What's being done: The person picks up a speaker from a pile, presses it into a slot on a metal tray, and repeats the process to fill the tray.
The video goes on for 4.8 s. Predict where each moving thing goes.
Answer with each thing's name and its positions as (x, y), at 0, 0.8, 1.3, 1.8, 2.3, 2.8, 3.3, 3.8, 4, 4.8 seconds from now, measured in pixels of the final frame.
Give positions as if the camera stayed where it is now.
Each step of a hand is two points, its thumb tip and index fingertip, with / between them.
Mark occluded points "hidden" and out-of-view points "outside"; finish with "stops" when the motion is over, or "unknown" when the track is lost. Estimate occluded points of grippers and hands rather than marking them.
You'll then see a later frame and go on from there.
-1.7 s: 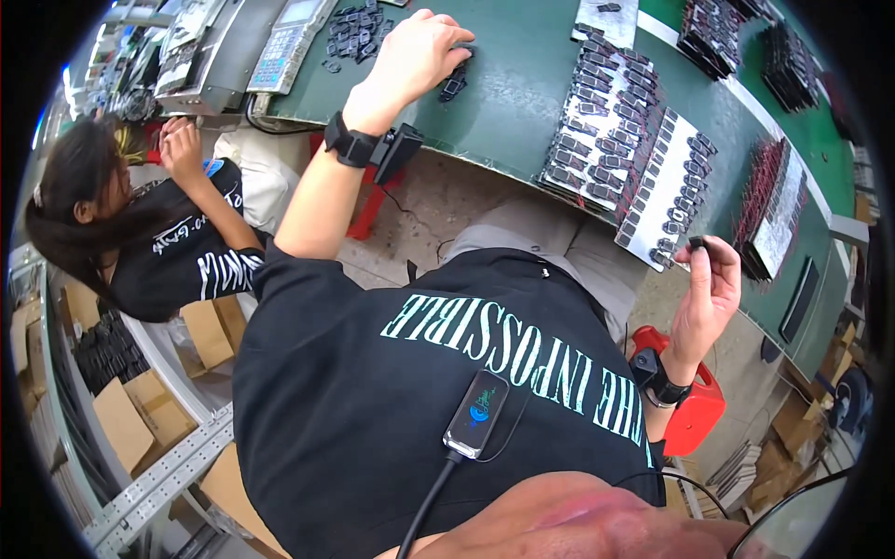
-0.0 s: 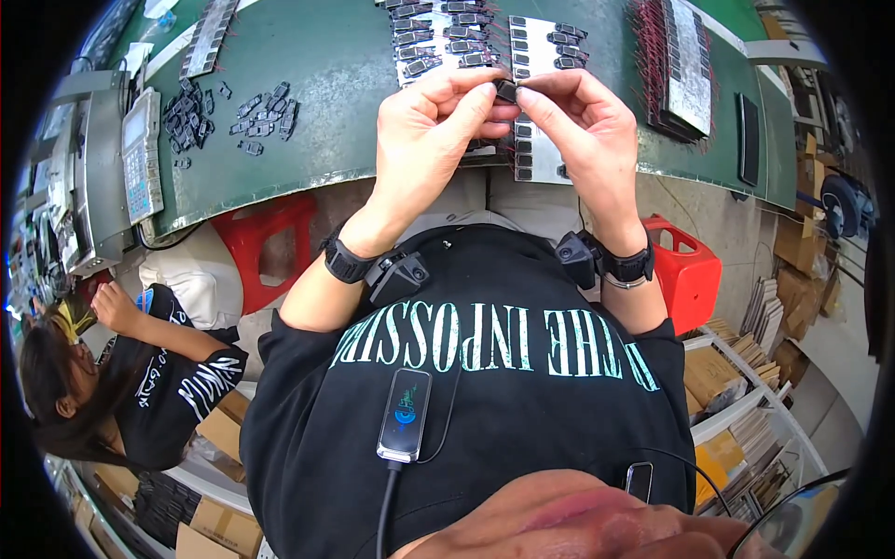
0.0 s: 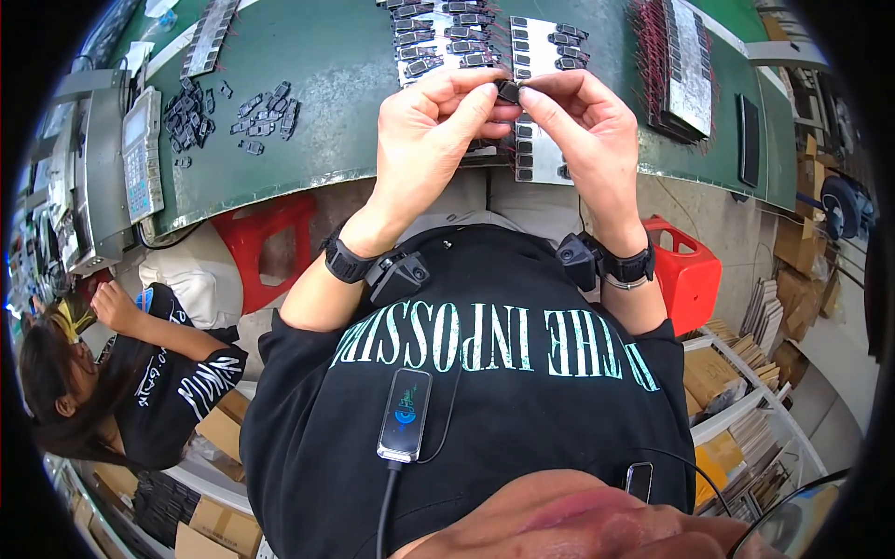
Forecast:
small black speaker with red wires: (510, 92) (529, 99) (506, 124) (496, 156) (506, 197) (501, 208) (524, 152) (485, 152) (483, 158) (504, 139)
black plastic speaker housing: (503, 91) (448, 100) hidden hidden hidden hidden hidden hidden hidden hidden
left hand: (488, 92)/(502, 75) (440, 69)/(458, 64) (479, 129)/(484, 111) (467, 156)/(478, 146) (481, 191)/(484, 183) (499, 174)/(498, 174) (424, 153)/(434, 189) (460, 167)/(462, 149) (460, 170)/(464, 152) (470, 157)/(465, 150)
right hand: (528, 99)/(525, 86) (544, 105)/(537, 84) (524, 129)/(534, 87) (517, 154)/(515, 127) (518, 189)/(535, 166) (515, 208)/(534, 178) (538, 157)/(530, 125) (508, 152)/(493, 137) (509, 158)/(494, 145) (518, 146)/(516, 126)

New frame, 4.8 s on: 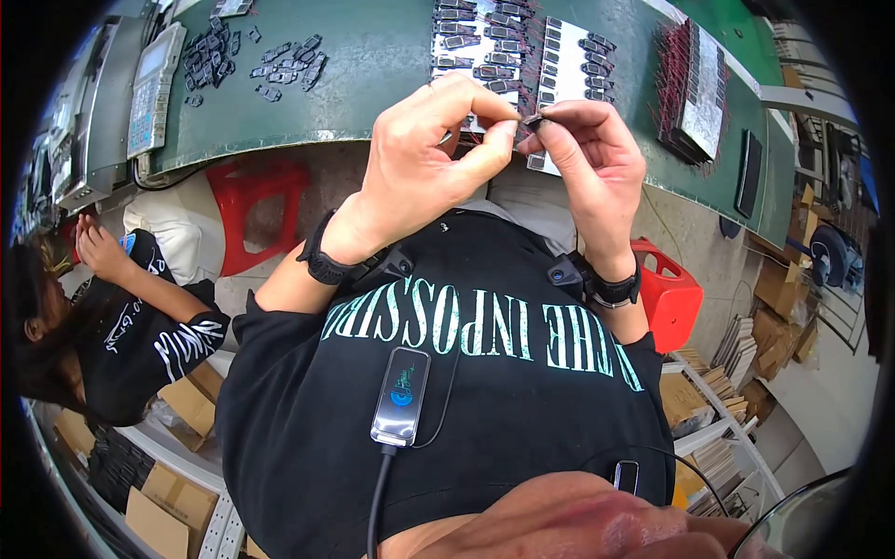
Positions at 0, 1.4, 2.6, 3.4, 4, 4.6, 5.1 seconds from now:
small black speaker with red wires: (533, 120) (521, 156) (530, 137) (554, 74) (544, 63) (534, 77) (535, 81)
black plastic speaker housing: hidden hidden (409, 64) (485, 59) (539, 61) (531, 75) (532, 80)
left hand: (498, 131)/(496, 123) (494, 146)/(500, 140) outside (447, 9)/outside (521, 54)/(538, 46) (522, 68)/(536, 62) (522, 72)/(527, 70)
right hand: (545, 130)/(545, 111) (535, 157)/(524, 143) (547, 135)/(534, 117) (575, 77)/(537, 60) (561, 75)/(557, 58) (565, 77)/(558, 64) (550, 87)/(546, 68)

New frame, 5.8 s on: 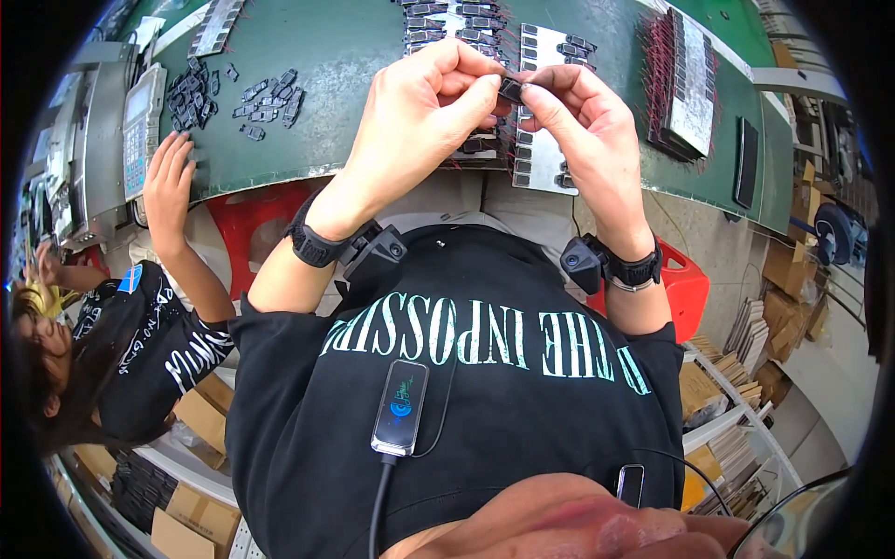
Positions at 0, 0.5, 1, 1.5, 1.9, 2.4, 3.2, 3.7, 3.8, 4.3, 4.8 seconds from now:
small black speaker with red wires: (510, 89) (510, 102) (509, 96) (509, 105) (508, 108) (464, 93) (536, 25) stops
black plastic speaker housing: (508, 88) (506, 102) (505, 96) (506, 105) (505, 108) (459, 94) (534, 23) stops
small black speaker with red wires: hidden hidden hidden hidden hidden hidden (673, 37) (667, 140) (660, 141) (623, 128) (638, 131)
left hand: (493, 83)/(496, 76) (491, 113)/(503, 84) (492, 110)/(503, 81) (492, 116)/(504, 89) (496, 120)/(504, 95) (440, 103)/(443, 92) (528, 10)/(535, 1) (535, 22)/(533, 16) (558, 27)/(560, 19) (552, 49)/(561, 49) (301, 47)/(302, 35)
right hand: (530, 93)/(524, 85) (526, 101)/(522, 89) (532, 101)/(534, 86) (526, 108)/(526, 99) (520, 113)/(520, 97) (562, 35)/(557, 23) (685, 49)/(673, 27) (675, 149)/(674, 135) (662, 147)/(663, 135) (628, 136)/(629, 123) (642, 138)/(641, 124)

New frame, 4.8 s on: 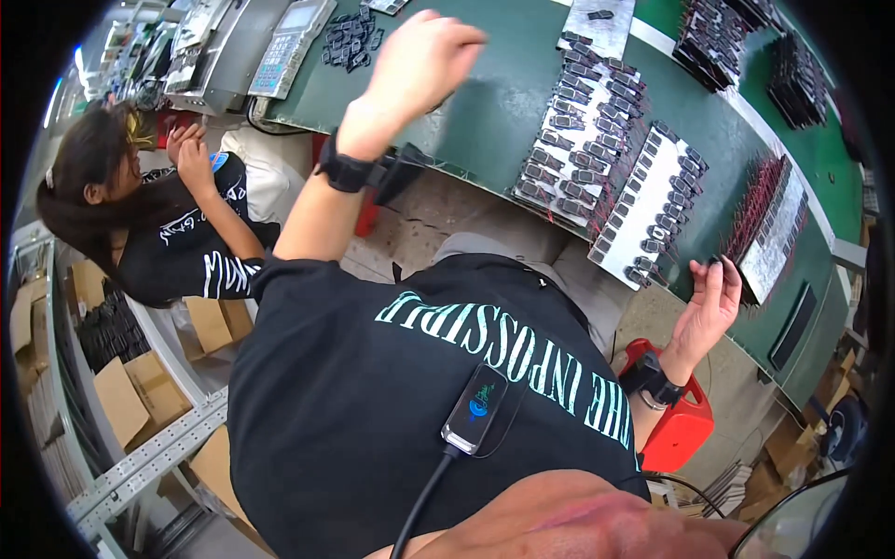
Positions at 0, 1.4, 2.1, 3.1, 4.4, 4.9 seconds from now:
small black speaker with red wires: (715, 261) (644, 182) (597, 158) (665, 149) stops
black plastic speaker housing: hidden (641, 180) (594, 155) (664, 146) stops
small black speaker with red wires: hidden hidden hidden (768, 228) (701, 252) (660, 203)
black plastic speaker housing: hidden hidden hidden hidden (460, 80) (653, 176)
left hand: (473, 53)/(477, 43) (628, 172)/(644, 164) (586, 158)/(593, 149) (663, 131)/(660, 128) (465, 84)/(466, 73) (637, 170)/(660, 163)
right hand: (715, 269)/(720, 256) (653, 197)/(659, 184) (676, 175)/(676, 154) (763, 236)/(771, 219) (705, 269)/(711, 251) (666, 218)/(670, 197)

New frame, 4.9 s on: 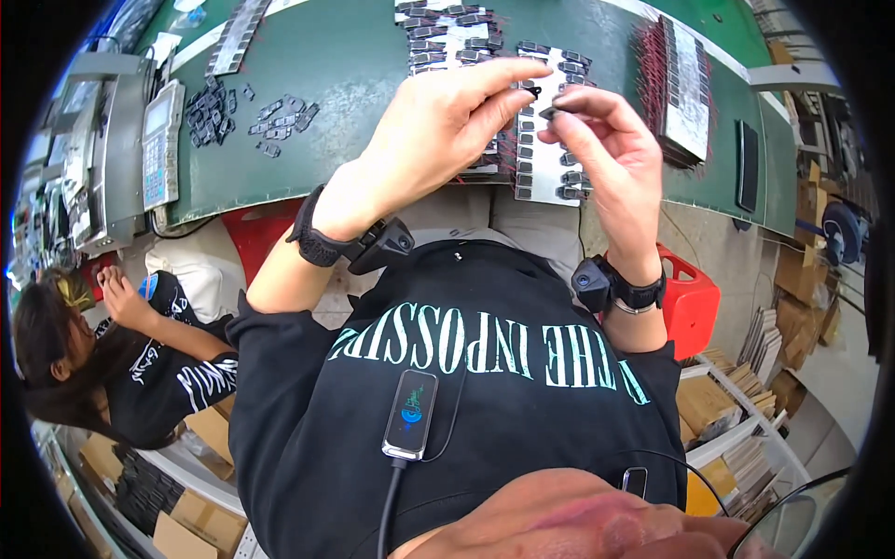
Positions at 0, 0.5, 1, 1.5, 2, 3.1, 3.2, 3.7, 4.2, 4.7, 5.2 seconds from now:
small black speaker with red wires: (550, 112) (533, 113) (516, 122) (517, 116) (518, 114) (525, 122) (523, 122) (529, 133) (544, 132) (540, 136) (546, 140)
black plastic speaker housing: (530, 91) (510, 115) (512, 122) (513, 115) (514, 113) (523, 122) (521, 122) (527, 133) (542, 132) (537, 136) (545, 139)
left hand: (512, 93)/(531, 75) (501, 124)/(519, 98) (505, 132)/(526, 102) (505, 123)/(526, 97) (510, 126)/(525, 98) (511, 133)/(530, 105) (510, 134)/(528, 107) (513, 140)/(537, 119) (527, 133)/(546, 119) (530, 138)/(551, 123) (536, 139)/(558, 123)
right hand: (563, 122)/(557, 101) (540, 124)/(537, 108) (536, 123)/(529, 110) (542, 120)/(543, 106) (537, 134)/(532, 118) (536, 140)/(541, 114) (538, 137)/(543, 115) (544, 142)/(544, 125) (563, 147)/(566, 131) (554, 144)/(553, 131) (555, 147)/(556, 131)

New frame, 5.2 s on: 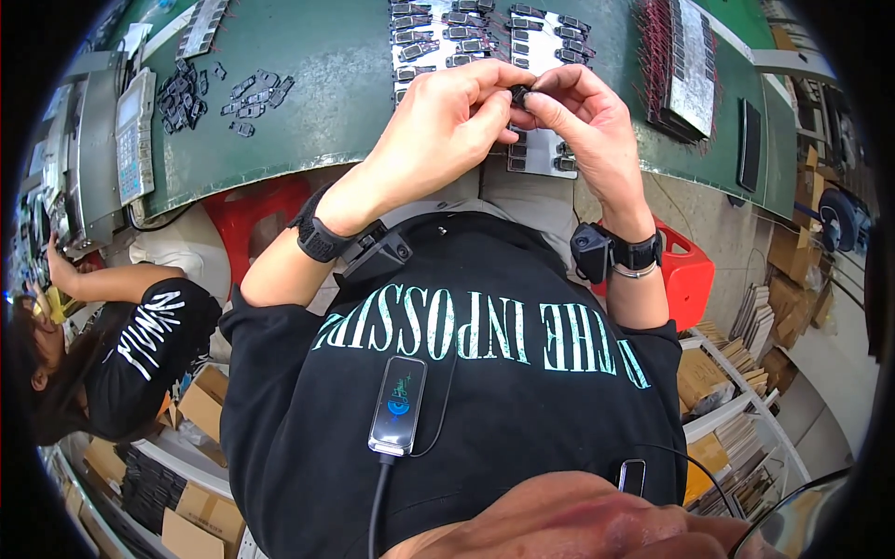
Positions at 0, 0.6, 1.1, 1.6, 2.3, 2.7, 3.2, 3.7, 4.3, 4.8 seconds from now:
small black speaker with red wires: (520, 95) (554, 64) (578, 43) (563, 40) (573, 39) (515, 28) (504, 27) (460, 3) outside outside
black plastic speaker housing: (519, 95) (553, 64) (578, 43) (563, 40) (573, 39) (515, 28) (504, 27) (458, 4) outside outside
small black speaker with red wires: hidden hidden hidden hidden hidden hidden (376, 72) (340, 102) (353, 113) (357, 117)
left hand: (508, 93)/(533, 77) (520, 96)/(527, 80) (505, 8)/(494, 10) (509, 22)/(499, 21) (524, 34)/(520, 28) outside (365, 86)/(369, 58) (337, 115)/(334, 92) (348, 123)/(348, 103) (350, 127)/(350, 112)
right hand: (530, 103)/(532, 86) (547, 94)/(550, 79) (597, 52)/(593, 38) (580, 46)/(578, 38) (587, 42)/(584, 35) (528, 29)/(531, 19) (517, 26)/(513, 13) (488, 1)/outside outside outside

